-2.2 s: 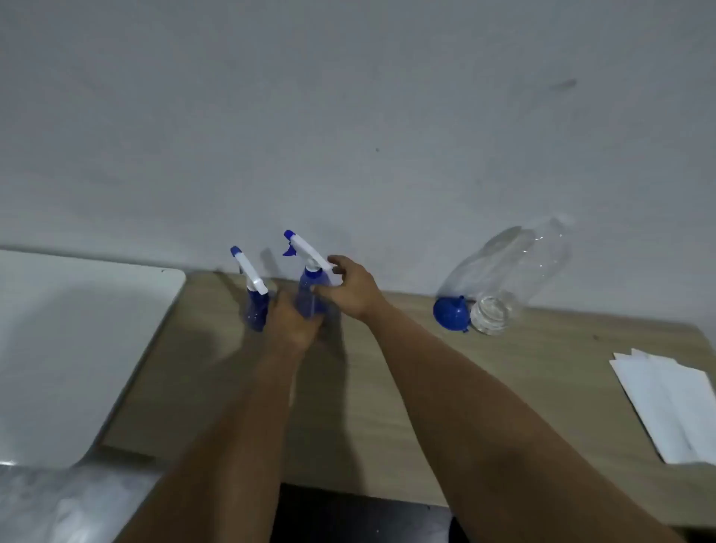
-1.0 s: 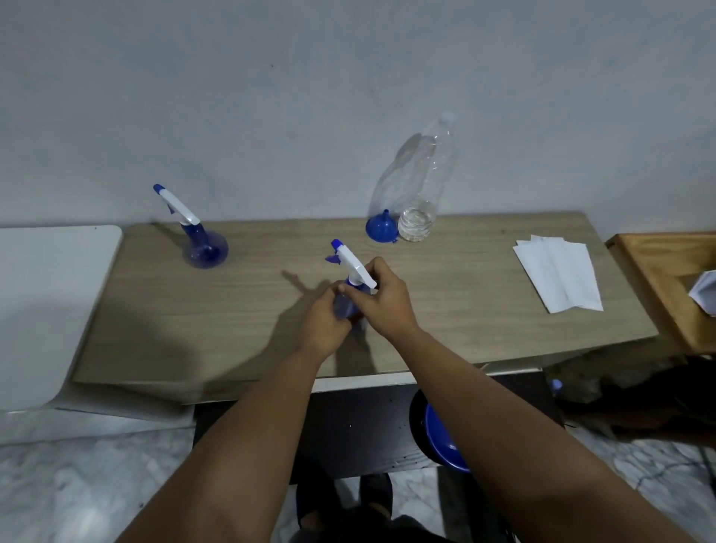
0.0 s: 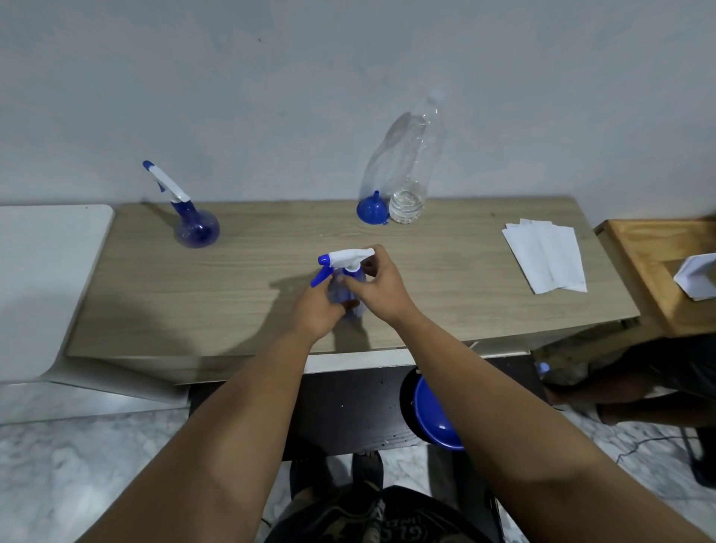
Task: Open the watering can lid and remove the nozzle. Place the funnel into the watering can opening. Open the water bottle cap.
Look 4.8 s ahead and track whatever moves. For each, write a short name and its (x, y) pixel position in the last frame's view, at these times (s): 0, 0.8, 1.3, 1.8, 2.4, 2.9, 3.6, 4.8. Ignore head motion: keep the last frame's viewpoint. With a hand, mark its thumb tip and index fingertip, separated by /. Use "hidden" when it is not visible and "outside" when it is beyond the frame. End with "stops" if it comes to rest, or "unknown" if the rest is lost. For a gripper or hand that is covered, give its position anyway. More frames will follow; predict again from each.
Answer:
light blue translucent spray bottle: (348, 294) (351, 292) (351, 284) (363, 256) (352, 241) (367, 256) (372, 260) (372, 260)
white and blue trigger spray nozzle: (345, 261) (382, 164) (389, 295) stops
blue plastic funnel: (373, 208) (373, 208) (373, 208) (377, 209) (368, 224) (367, 215) (372, 226) (372, 226)
clear plastic water bottle: (417, 163) (417, 163) (417, 163) (417, 163) (417, 163) (417, 163) (417, 163) (453, 230)
white bottle cap: (435, 99) (435, 99) (435, 99) (435, 99) (435, 99) (435, 99) (435, 99) (484, 169)
left hand: (355, 300)/(347, 282) (356, 309)/(346, 286) (356, 303)/(345, 273) (360, 284)/(356, 263) (357, 271)/(348, 245) (362, 275)/(359, 260) (354, 190)/(338, 167) (477, 226)/(446, 181)
right hand: (346, 281)/(355, 261) (388, 190)/(391, 181) (398, 306)/(406, 290) (387, 210)/(390, 189) (364, 236)/(374, 212) (359, 236)/(383, 205) (437, 137)/(453, 126) (463, 175)/(483, 177)

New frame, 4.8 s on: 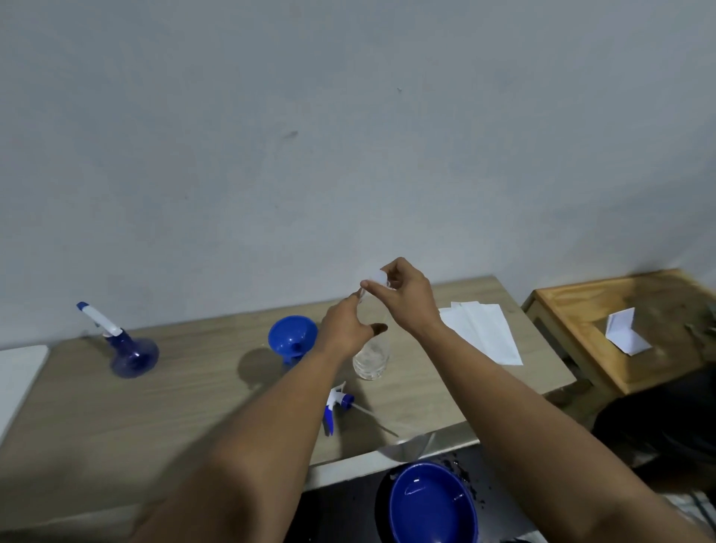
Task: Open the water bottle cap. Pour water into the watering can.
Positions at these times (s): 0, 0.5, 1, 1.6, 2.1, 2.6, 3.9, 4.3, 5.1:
clear plastic water bottle: (373, 328) (374, 330) (377, 330) (377, 327) (380, 323) (375, 322) (379, 373) (378, 372) (375, 364)
white bottle cap: (378, 278) (376, 277) (380, 277) (415, 253) (415, 375) hidden hidden hidden (405, 392)
left hand: (389, 324)/(359, 286) (384, 324)/(355, 291) (386, 326)/(360, 293) (385, 326)/(358, 287) (386, 329)/(359, 288) (323, 291)/(318, 269) (313, 362)/(293, 331) stops
right hand: (364, 284)/(382, 283) (362, 286)/(382, 281) (367, 290)/(379, 279) (404, 259)/(407, 250) (410, 371)/(418, 358) (355, 325)/(384, 293) (359, 377)/(351, 318) (361, 378)/(350, 321) (358, 377)/(346, 321)

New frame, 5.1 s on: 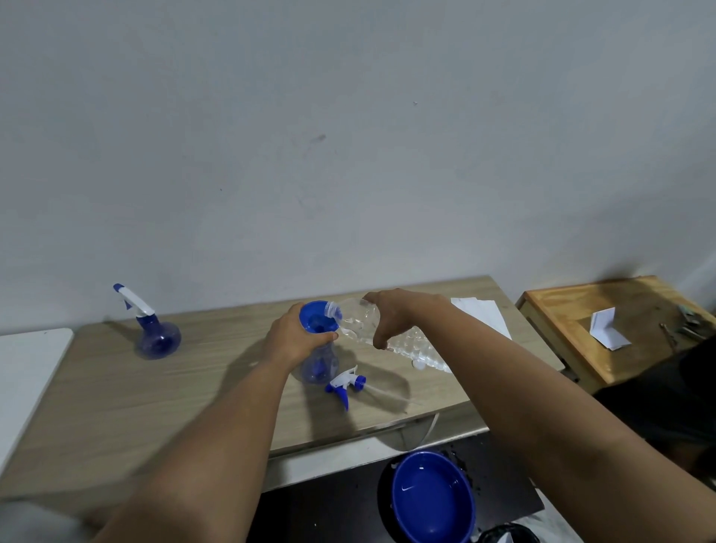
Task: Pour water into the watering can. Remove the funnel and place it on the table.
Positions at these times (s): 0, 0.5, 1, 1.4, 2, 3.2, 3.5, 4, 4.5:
light blue translucent spray bottle: (319, 364) (319, 364) (319, 364) (319, 364) (323, 354) (313, 361) (312, 361) (303, 355) (301, 358)
blue plastic funnel: (320, 318) (320, 318) (320, 318) (320, 320) (320, 320) (299, 320) (299, 317) (325, 318) (317, 326)
clear plastic water bottle: (396, 335) (396, 334) (400, 344) (404, 307) (378, 294) (376, 286) stops
left hand: (337, 337)/(319, 310) (338, 336)/(319, 309) (340, 338)/(321, 312) (333, 366)/(293, 315) (332, 356)/(323, 346) (325, 357)/(305, 349) (321, 354)/(312, 351) (315, 366)/(304, 344) (314, 368)/(304, 345)
right hand: (380, 349)/(364, 303) (382, 347)/(365, 302) (378, 351)/(368, 300) (387, 309)/(404, 262) (358, 300)/(389, 271) (310, 345)/(293, 310) (307, 338)/(289, 302) (320, 341)/(337, 321) (337, 369)/(342, 357)

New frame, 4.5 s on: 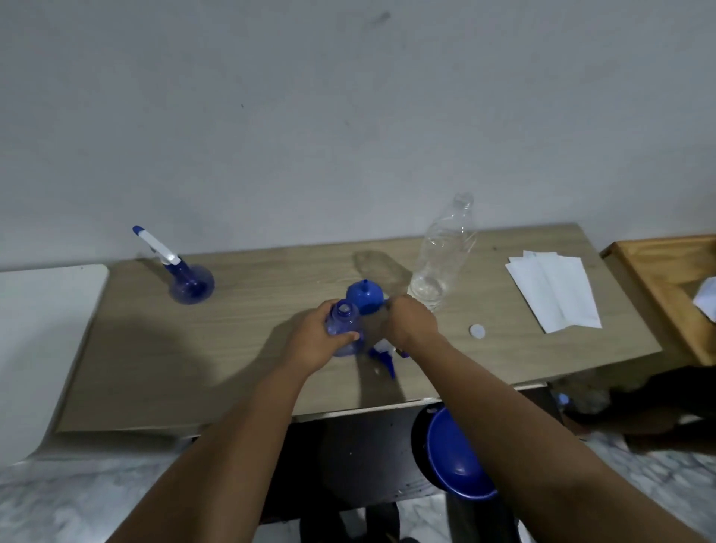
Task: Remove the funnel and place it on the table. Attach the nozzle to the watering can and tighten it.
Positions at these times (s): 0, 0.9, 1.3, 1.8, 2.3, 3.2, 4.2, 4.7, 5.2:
light blue translucent spray bottle: (343, 327) (345, 336) (346, 338) (347, 345) (347, 347) (348, 346) (350, 374) (338, 402) (377, 435)
white and blue trigger spray nozzle: (385, 349) (350, 228) (348, 223) (344, 310) (342, 312) (345, 314) (328, 302) (319, 328) (335, 371)
left hand: (358, 338)/(346, 309) (357, 346)/(348, 321) (362, 344)/(345, 316) (354, 342)/(348, 319) (338, 345)/(347, 325) (341, 349)/(348, 325) (345, 383)/(335, 352) (348, 417)/(322, 369) (290, 399)/(263, 365)
right hand: (383, 336)/(389, 322) (347, 253)/(352, 234) (342, 248)/(348, 227) (351, 326)/(348, 308) (345, 334)/(348, 315) (349, 330)/(355, 318) (324, 317)/(305, 315) (310, 343)/(292, 333) (322, 386)/(322, 381)

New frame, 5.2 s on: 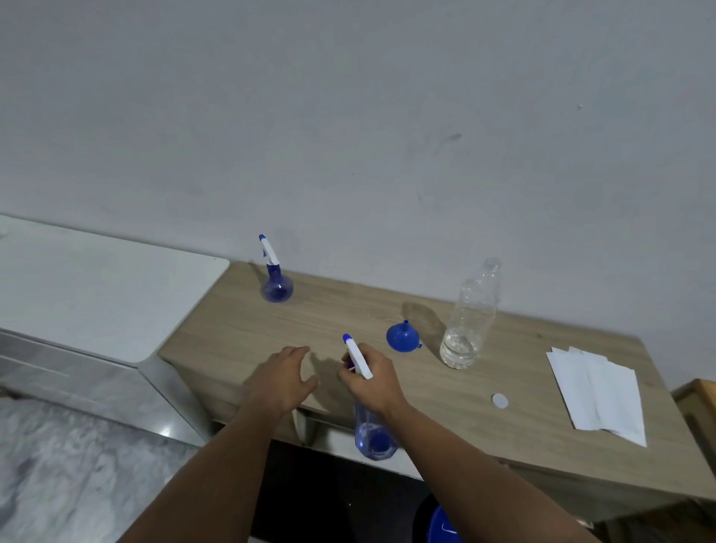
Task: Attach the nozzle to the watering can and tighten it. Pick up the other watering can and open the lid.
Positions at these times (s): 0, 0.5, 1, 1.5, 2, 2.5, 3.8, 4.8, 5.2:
light blue translucent spray bottle: (374, 429) (368, 450) (362, 441) (342, 372) (324, 287) stops
white and blue trigger spray nozzle: (357, 356) (344, 362) (329, 354) (320, 298) (314, 237) (315, 246) stops
dark blue round spray bottle: (276, 287) (276, 287) (276, 287) (276, 287) (276, 287) (276, 287) (365, 356) (390, 391) (394, 390)
white and blue trigger spray nozzle: (268, 250) (268, 250) (268, 250) (268, 250) (268, 250) (268, 250) (365, 313) (404, 364) (405, 357)
left hand: (317, 378)/(307, 347) (305, 363)/(292, 335) (290, 356)/(278, 331) (307, 363)/(304, 335) (323, 291)/(318, 282) (310, 295)/(300, 283) (369, 364)/(371, 346) (401, 402)/(395, 387) (400, 401)/(388, 389)
right hand: (344, 372)/(345, 368) (331, 379)/(340, 384) (318, 371)/(329, 375) (311, 311)/(316, 312) (310, 261)/(320, 254) (320, 272)/(334, 263) (358, 337)/(366, 327) (400, 385)/(404, 369) (399, 372)/(402, 364)

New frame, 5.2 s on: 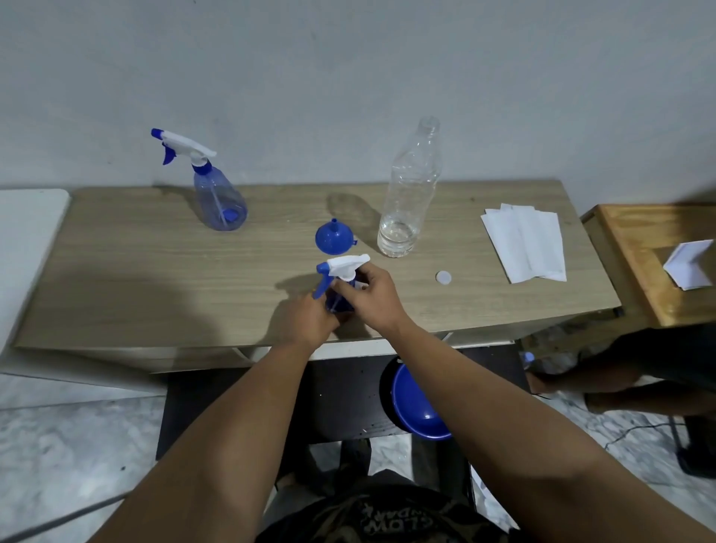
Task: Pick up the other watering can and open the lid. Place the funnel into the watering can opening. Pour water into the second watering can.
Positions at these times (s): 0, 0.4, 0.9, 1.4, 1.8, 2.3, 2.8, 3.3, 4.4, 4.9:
blue plastic funnel: (335, 236) (335, 236) (335, 236) (327, 237) (328, 248) (330, 200) (323, 250) stops
clear plastic water bottle: (409, 190) (409, 190) (409, 190) (409, 190) (409, 190) (409, 190) (409, 190) (409, 190) (402, 183) (404, 276)
dark blue round spray bottle: (338, 299) (337, 296) (335, 293) (332, 286) (331, 283) (331, 283) (327, 289) (321, 286) (323, 293) (323, 293)
white and blue trigger spray nozzle: (342, 268) (372, 193) (378, 290) (374, 297) stops
left hand: (346, 312)/(331, 302) (352, 315)/(337, 279) (348, 311)/(328, 271) (336, 300)/(324, 266) (342, 295)/(323, 256) (334, 299)/(329, 267) (337, 301)/(325, 288) (333, 299)/(322, 278) (346, 281)/(322, 231) (342, 281)/(326, 235)
right hand: (339, 285)/(341, 275) (373, 214)/(381, 211) (388, 299)/(397, 290) (334, 233)/(325, 206) (339, 256)/(335, 231) (311, 210)/(338, 182) (317, 277)/(341, 248) (330, 283)/(356, 224) (379, 171)/(422, 130) (362, 272)/(357, 210)

